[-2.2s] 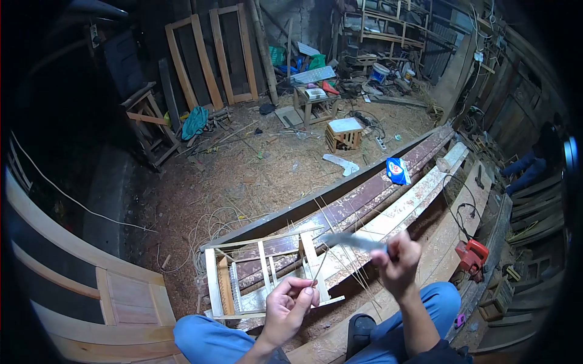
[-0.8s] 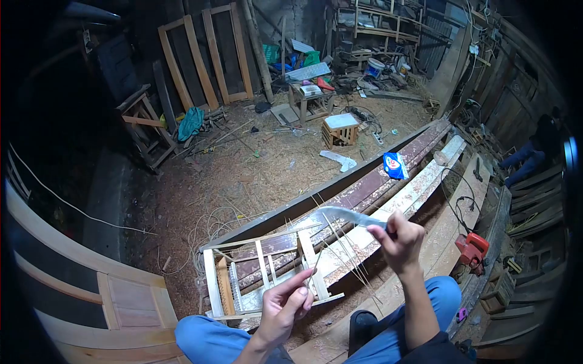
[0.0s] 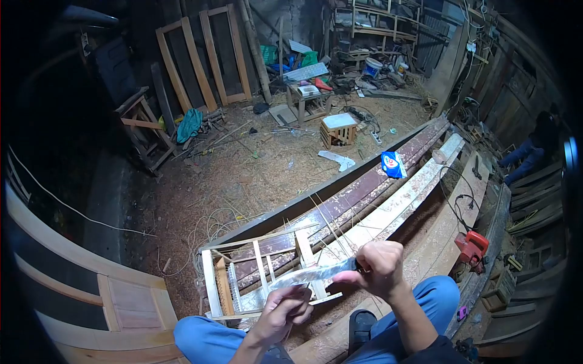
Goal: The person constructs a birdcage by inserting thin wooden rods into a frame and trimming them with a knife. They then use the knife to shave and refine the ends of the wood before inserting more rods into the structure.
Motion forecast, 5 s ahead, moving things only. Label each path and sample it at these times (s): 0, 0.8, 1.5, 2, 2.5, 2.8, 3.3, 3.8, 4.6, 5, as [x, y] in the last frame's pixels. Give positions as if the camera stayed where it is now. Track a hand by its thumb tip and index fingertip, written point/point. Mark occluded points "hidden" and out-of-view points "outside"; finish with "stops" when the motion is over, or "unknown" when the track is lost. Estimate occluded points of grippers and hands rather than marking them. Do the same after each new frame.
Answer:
steel knife with dark handle: [324, 271] [319, 274] [331, 256] [316, 284] [335, 257] [322, 263] [320, 252] [319, 255] [320, 264] [321, 266]
long thin wooden rod: [302, 296] [301, 297] [303, 290] [307, 301] [309, 283] [308, 284] [304, 280] [304, 280] [313, 283] [319, 283]
left hand: [302, 298]/[313, 269] [304, 296]/[312, 268] [302, 294]/[313, 264] [304, 295]/[298, 311] [311, 280]/[319, 267] [308, 281]/[316, 270] [304, 280]/[312, 265] [302, 278]/[312, 273] [313, 282]/[319, 273] [317, 287]/[321, 277]
right hand: [331, 277]/[364, 265] [328, 280]/[361, 270] [336, 260]/[365, 256] [323, 294]/[358, 275] [342, 264]/[373, 260] [326, 268]/[355, 263] [326, 257]/[355, 255] [324, 260]/[351, 257] [329, 267]/[357, 262] [329, 269]/[357, 265]

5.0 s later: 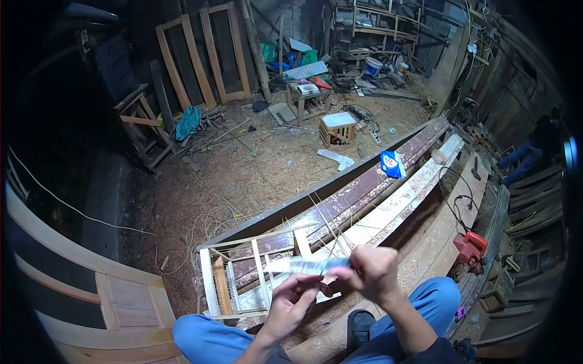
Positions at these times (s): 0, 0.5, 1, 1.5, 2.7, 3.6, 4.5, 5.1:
steel knife with dark handle: [321, 267] [364, 223] [371, 223] [375, 219] [313, 276] [296, 284] [294, 288] [317, 265]
long thin wooden rod: [319, 283] [329, 277] [331, 281] [307, 275] [232, 182] [330, 182] stops
left hand: [316, 287]/[321, 278] [325, 286]/[328, 276] [323, 294]/[327, 276] [287, 293]/[294, 279] [286, 273]/[291, 268] [294, 289]/[296, 271] [297, 288]/[299, 266] [293, 278]/[302, 261]
right hand: [328, 269]/[357, 265] [354, 244]/[377, 237] [361, 251]/[359, 250] [358, 245]/[360, 247] [302, 284]/[291, 294] [303, 289]/[313, 276] [302, 291]/[310, 274] [324, 268]/[340, 253]

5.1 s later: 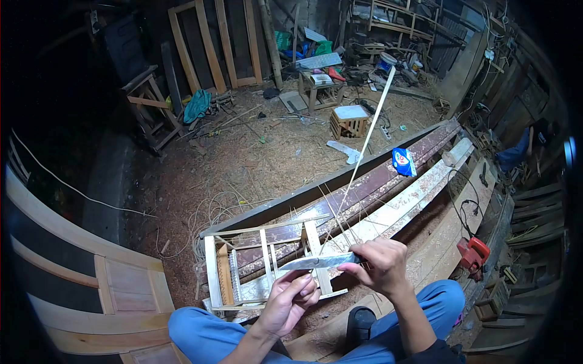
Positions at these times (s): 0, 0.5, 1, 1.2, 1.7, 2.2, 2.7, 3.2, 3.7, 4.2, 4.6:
steel knife with dark handle: [332, 261] [323, 272] [317, 279] [327, 270] [349, 244] [315, 283] [315, 290] [319, 285] [379, 227] [313, 294] [324, 283]
long thin wooden rod: [353, 177] [345, 166] [353, 167] [347, 171] [342, 165] [359, 169] [381, 171] [371, 165] [377, 184] [367, 173] [365, 161]
left hand: [307, 273]/[316, 256] [306, 278]/[316, 258] [315, 283]/[320, 262] [313, 281]/[323, 259] [306, 278]/[320, 261] [315, 285]/[319, 262] [320, 293]/[323, 269] [318, 290]/[326, 267] [323, 299]/[334, 276] [320, 297]/[324, 271] [320, 290]/[325, 266]
right hand: [339, 265]/[356, 250] [331, 277]/[345, 263] [327, 283]/[339, 267] [335, 274]/[351, 258] [354, 251]/[368, 239] [324, 286]/[337, 270] [324, 293]/[334, 275] [327, 288]/[342, 271] [380, 233]/[390, 227] [325, 298]/[336, 278] [333, 287]/[351, 269]

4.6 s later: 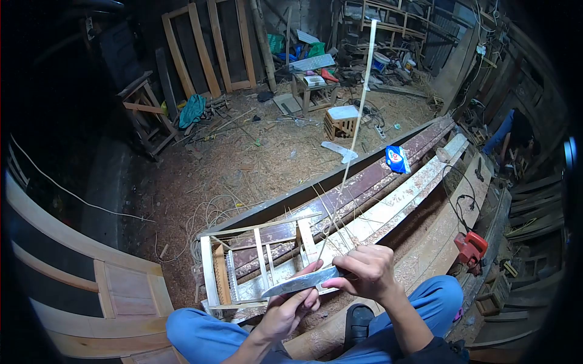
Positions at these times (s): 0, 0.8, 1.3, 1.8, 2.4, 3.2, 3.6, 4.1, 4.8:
steel knife with dark handle: [315, 278] [325, 259] [311, 277] [323, 265] [360, 225] [324, 252] [319, 257] [315, 264] [345, 241]
long thin wooden rod: [351, 157] [323, 160] [352, 156] [357, 160] [335, 168] [311, 153] [339, 154] [362, 164] [345, 167]
left hand: [311, 284]/[316, 260] [297, 278]/[306, 265] [309, 282]/[310, 262] [307, 284]/[314, 277] [295, 275]/[299, 270] [289, 271]/[290, 262] [299, 273]/[305, 266] [300, 277]/[308, 272] [298, 276]/[304, 269]
right hand: [324, 281]/[341, 262] [333, 265]/[348, 249] [319, 281]/[335, 263] [331, 269]/[349, 250] [367, 231]/[383, 220] [331, 257]/[348, 243] [324, 263]/[342, 248] [323, 268]/[340, 251] [354, 244]/[370, 232]

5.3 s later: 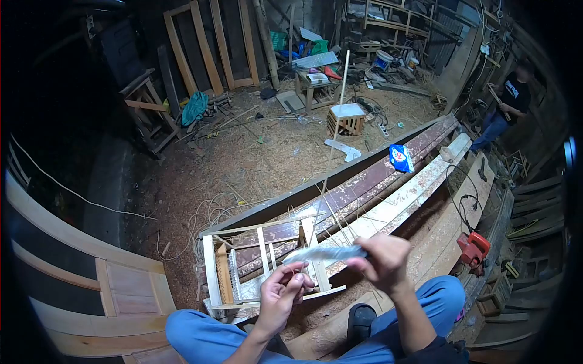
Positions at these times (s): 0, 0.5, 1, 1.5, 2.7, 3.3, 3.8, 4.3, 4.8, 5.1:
steel knife with dark handle: [335, 254] [318, 257] [321, 268] [307, 287] [311, 271] [312, 272] [318, 269] [329, 256] [319, 260] [319, 257]
long thin wooden rod: [327, 173] [350, 181] [309, 192] [309, 189] [322, 178] [322, 174] [340, 169] [337, 174] [261, 169] [252, 165]
left hand: [296, 274]/[302, 265] [318, 287]/[321, 266] [296, 272]/[302, 259] [293, 266]/[295, 262] [301, 274]/[305, 264] [300, 275]/[304, 264] [303, 278]/[310, 267] [303, 279]/[309, 265] [273, 260]/[278, 253] [267, 260]/[270, 249]
right hand: [344, 259]/[359, 242] [329, 263]/[340, 250] [331, 273]/[342, 256] [317, 289]/[328, 270] [321, 275]/[330, 259] [322, 275]/[330, 260] [326, 274]/[338, 256] [342, 259]/[352, 243] [326, 266]/[340, 251] [325, 261]/[338, 249]

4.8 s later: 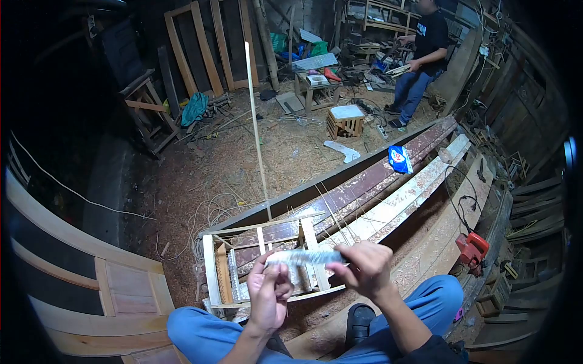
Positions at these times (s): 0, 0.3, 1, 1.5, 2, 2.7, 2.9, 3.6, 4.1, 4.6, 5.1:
steel knife with dark handle: [319, 258] [319, 255] [311, 272] [319, 263] [326, 256] [314, 272] [318, 272] [350, 236] [357, 221] [350, 232] [327, 255]
long thin wooden rod: [261, 168] [253, 164] [350, 163] [342, 168] [326, 162] [342, 174] [347, 170] [333, 174] [306, 153] [291, 160] [315, 160]
left hand: [274, 258]/[278, 251] [267, 258]/[271, 247] [306, 279]/[311, 259] [306, 276]/[316, 273] [305, 273]/[314, 265] [308, 279]/[314, 260] [310, 281]/[318, 264] [302, 274]/[310, 258] [288, 268]/[298, 256] [289, 266]/[296, 258] [299, 271]/[306, 262]
right hand: [326, 264]/[340, 249] [325, 259]/[338, 247] [321, 276]/[329, 258] [328, 268]/[341, 250] [332, 262]/[346, 243] [324, 275]/[337, 256] [328, 274]/[343, 255] [358, 240]/[374, 227] [367, 228]/[380, 219] [356, 237]/[370, 227] [334, 259]/[346, 244]

